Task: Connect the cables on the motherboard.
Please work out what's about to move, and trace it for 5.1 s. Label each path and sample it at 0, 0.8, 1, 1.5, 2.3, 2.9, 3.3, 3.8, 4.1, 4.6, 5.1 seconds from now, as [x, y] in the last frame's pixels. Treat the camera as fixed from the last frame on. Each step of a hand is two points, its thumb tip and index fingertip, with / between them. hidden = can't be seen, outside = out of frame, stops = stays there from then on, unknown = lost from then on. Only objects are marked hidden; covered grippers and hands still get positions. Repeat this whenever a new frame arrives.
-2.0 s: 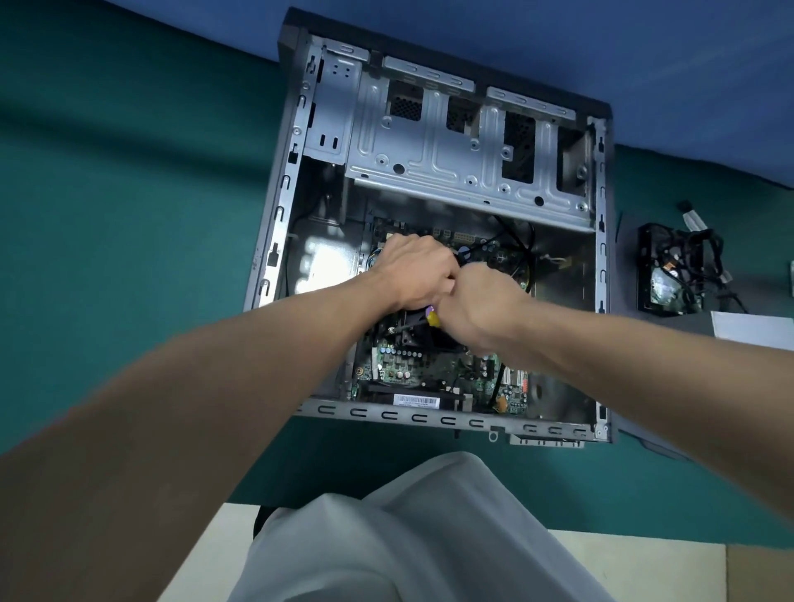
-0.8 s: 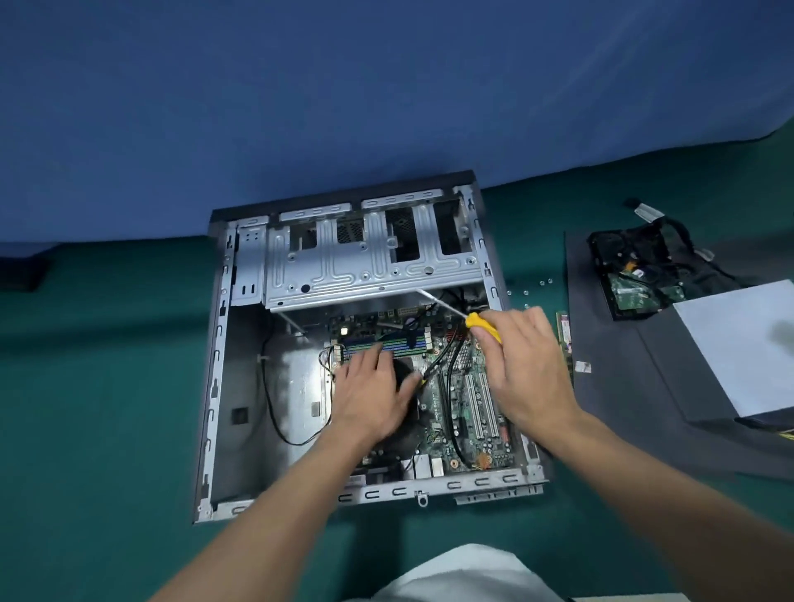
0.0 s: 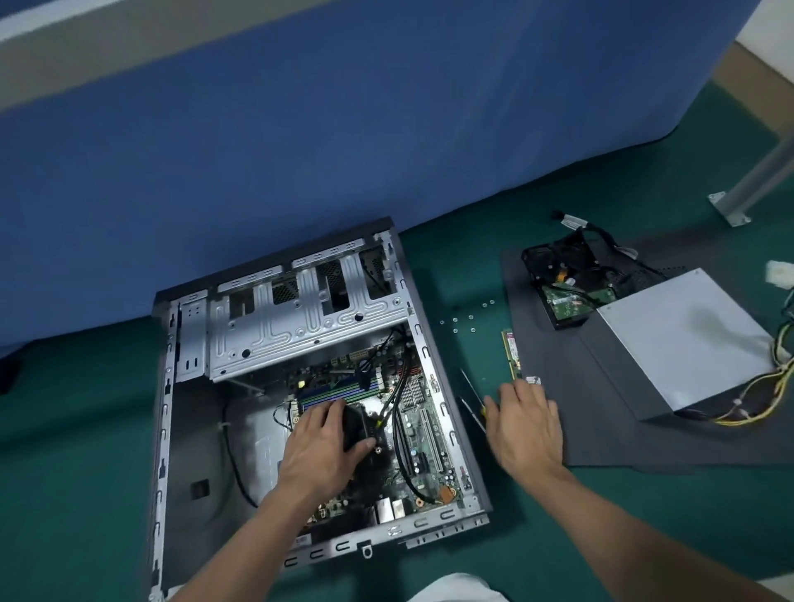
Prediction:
yellow-handled screwdriver: [483, 406] [494, 435] [494, 435] [494, 435] hidden hidden hidden hidden hidden hidden hidden
green RAM stick: [511, 353] [491, 350] [490, 356] [452, 323] [342, 372] [341, 372] hidden hidden hidden [327, 377] [314, 388]
left hand: [373, 432]/[339, 390] [374, 431]/[340, 388] [376, 430]/[342, 388] [366, 422]/[339, 386] [278, 411]/[285, 425] [278, 424]/[287, 432] [275, 416]/[287, 422] [285, 401]/[288, 389] [285, 398]/[291, 392] [288, 392]/[290, 389] [293, 393]/[285, 396]
right hand: [490, 395]/[501, 392] [500, 379]/[504, 359] [489, 382]/[501, 373] [439, 338]/[443, 339] [362, 375]/[346, 371] [362, 373]/[356, 376] [349, 353]/[364, 370] [389, 362]/[390, 378] [395, 361]/[392, 379] [328, 376]/[335, 379] [318, 382]/[320, 376]

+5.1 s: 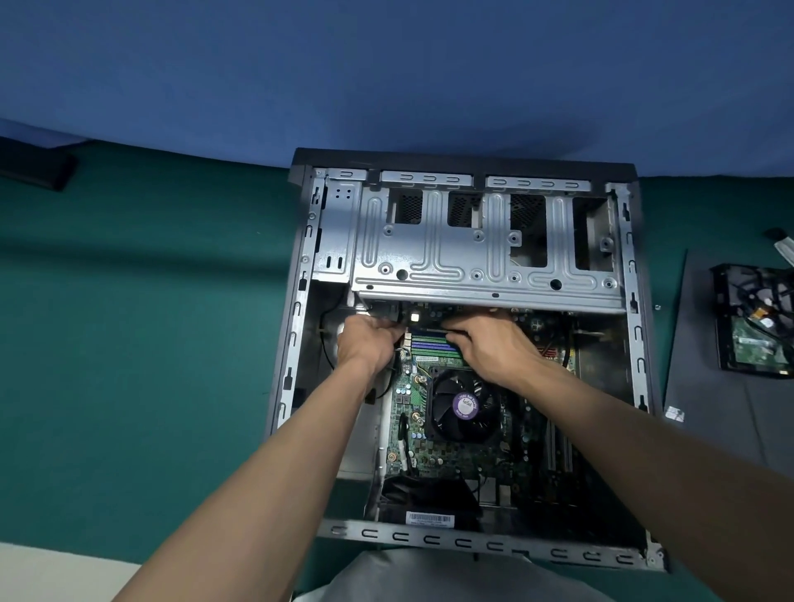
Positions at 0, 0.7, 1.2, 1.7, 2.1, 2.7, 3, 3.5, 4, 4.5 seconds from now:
green RAM stick: [432, 330] [429, 331] [438, 331] [460, 338] stops
left hand: [404, 326]/[399, 328] [397, 322]/[396, 322] [391, 329]/[404, 335] [389, 329]/[414, 328] [384, 332]/[407, 334] [389, 322]/[418, 315] [393, 318]/[415, 310] [398, 321]/[418, 313] [397, 327]/[416, 320] [411, 323]/[392, 332]
right hand: [444, 328]/[438, 318] [446, 330]/[437, 321] [453, 330]/[445, 327] [512, 334]/[518, 349] [521, 336]/[509, 342] [523, 333]/[510, 340] [521, 331]/[509, 335] [527, 337]/[514, 344] [504, 321]/[523, 331] [507, 325]/[551, 326]

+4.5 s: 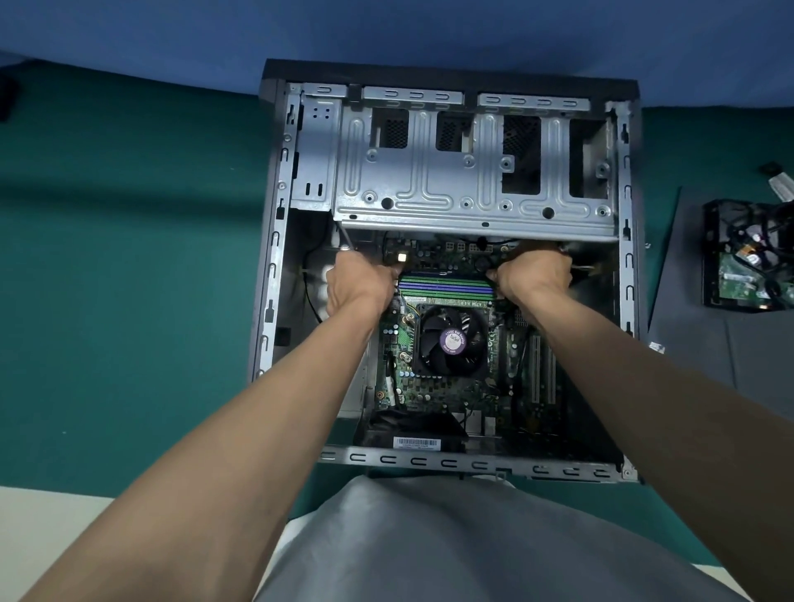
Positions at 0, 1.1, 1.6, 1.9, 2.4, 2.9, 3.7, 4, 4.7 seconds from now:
long black sleeved cable: [515, 351] [515, 351] [515, 351] [572, 303] [593, 306] [568, 295] [590, 366] [592, 355] [576, 323]
left hand: [398, 262]/[378, 272] [391, 264]/[387, 271] [466, 342]/[449, 283] [480, 366]/[465, 313] [507, 384]/[495, 353] [502, 373]/[488, 348] [549, 423]/[549, 416] [528, 400]/[535, 401] [552, 365]/[565, 371]
right hand: [496, 264]/[540, 265] [501, 265]/[512, 281] [510, 387]/[521, 365] [534, 383]/[546, 389] [550, 401]/[548, 374] [541, 374]/[533, 367] [608, 288]/[609, 269] [655, 296]/[656, 278] [646, 281]/[641, 285]

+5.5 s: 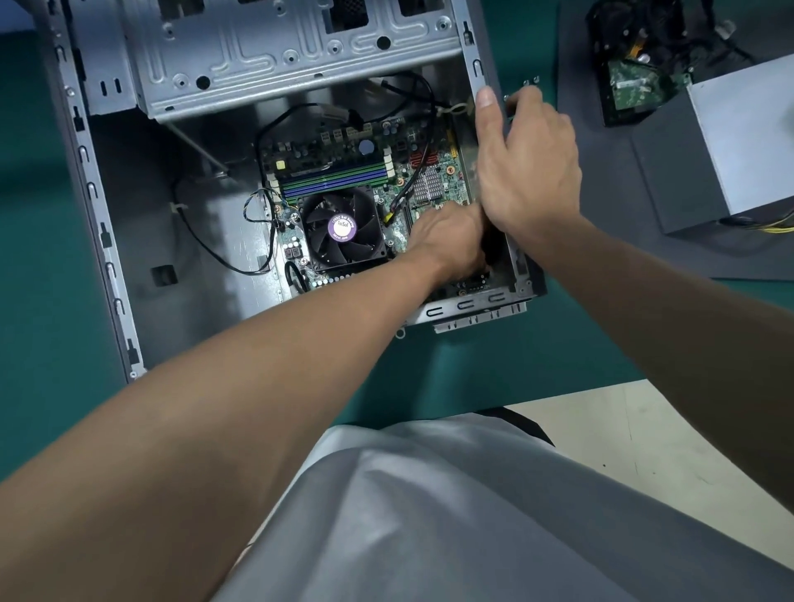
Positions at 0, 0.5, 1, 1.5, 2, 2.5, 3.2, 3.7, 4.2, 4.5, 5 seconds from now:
long black sleeved cable: [465, 180] [466, 183] [467, 179] [464, 172] [462, 166] [461, 165] [465, 159] stops
thin black cable with white label: [351, 118] [351, 118] [351, 118] [351, 118] [351, 118] [351, 118] [351, 118] [351, 118] [357, 120] [360, 137] [303, 143]
left hand: [464, 245]/[464, 237] [467, 249]/[468, 239] [471, 240]/[478, 245] [463, 244]/[467, 239] [470, 247]/[466, 245] [460, 248]/[475, 256] [444, 226]/[440, 206] [363, 228]/[330, 165] [357, 214]/[331, 161] [357, 217]/[332, 163] [308, 123]/[326, 147]
right hand: [489, 89]/[504, 115] [489, 91]/[504, 116] [482, 93]/[499, 130] [479, 93]/[499, 127] [474, 97]/[499, 126] [475, 100]/[501, 128] [481, 108]/[511, 113] [450, 218]/[453, 191] [376, 119]/[388, 146] [355, 126]/[376, 133] [332, 161]/[337, 156]

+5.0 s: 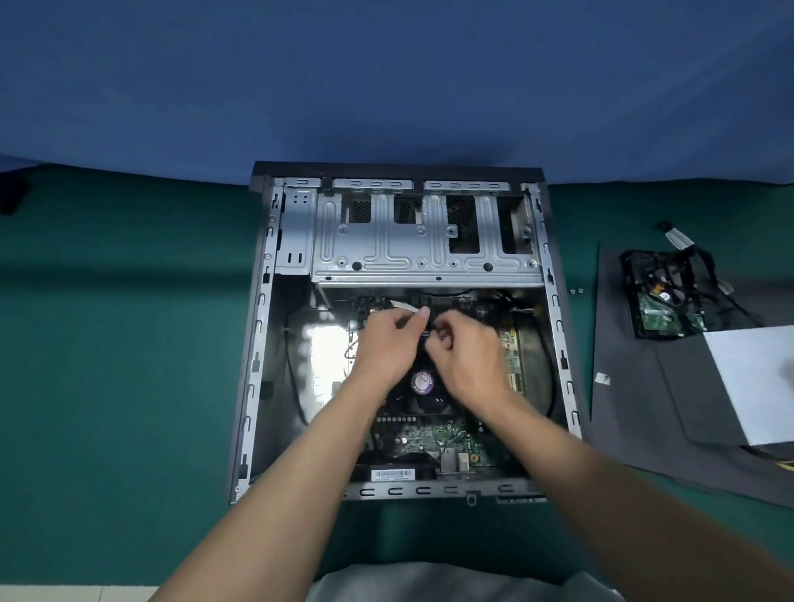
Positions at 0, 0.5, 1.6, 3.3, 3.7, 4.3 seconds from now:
thin black cable with white label: [407, 308] [393, 305] [490, 297] hidden hidden [418, 298]
left hand: [426, 306]/[431, 321] [420, 314]/[423, 322] [505, 314]/[503, 310] unknown
right hand: [432, 332]/[434, 326] [469, 340]/[484, 327] [481, 388]/[475, 386] [541, 333]/[560, 317] stops

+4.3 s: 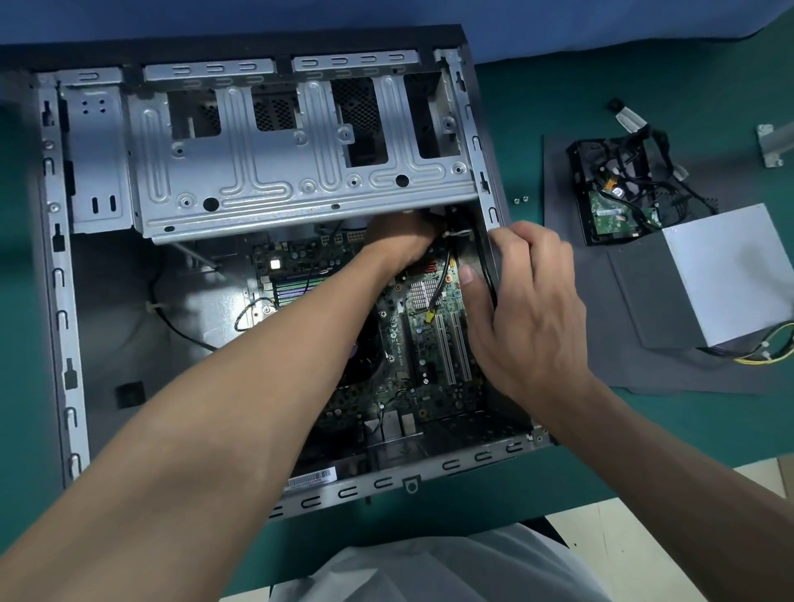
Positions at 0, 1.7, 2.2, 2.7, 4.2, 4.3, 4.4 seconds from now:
thin black cable with white label: [333, 236] [349, 231] hidden hidden [356, 229] stops
black cable with yellow connector: [439, 285] [439, 285] [439, 285] [439, 285] [443, 279] [443, 273] [441, 266]
left hand: [429, 219]/[423, 238] [441, 206]/[433, 220] unknown

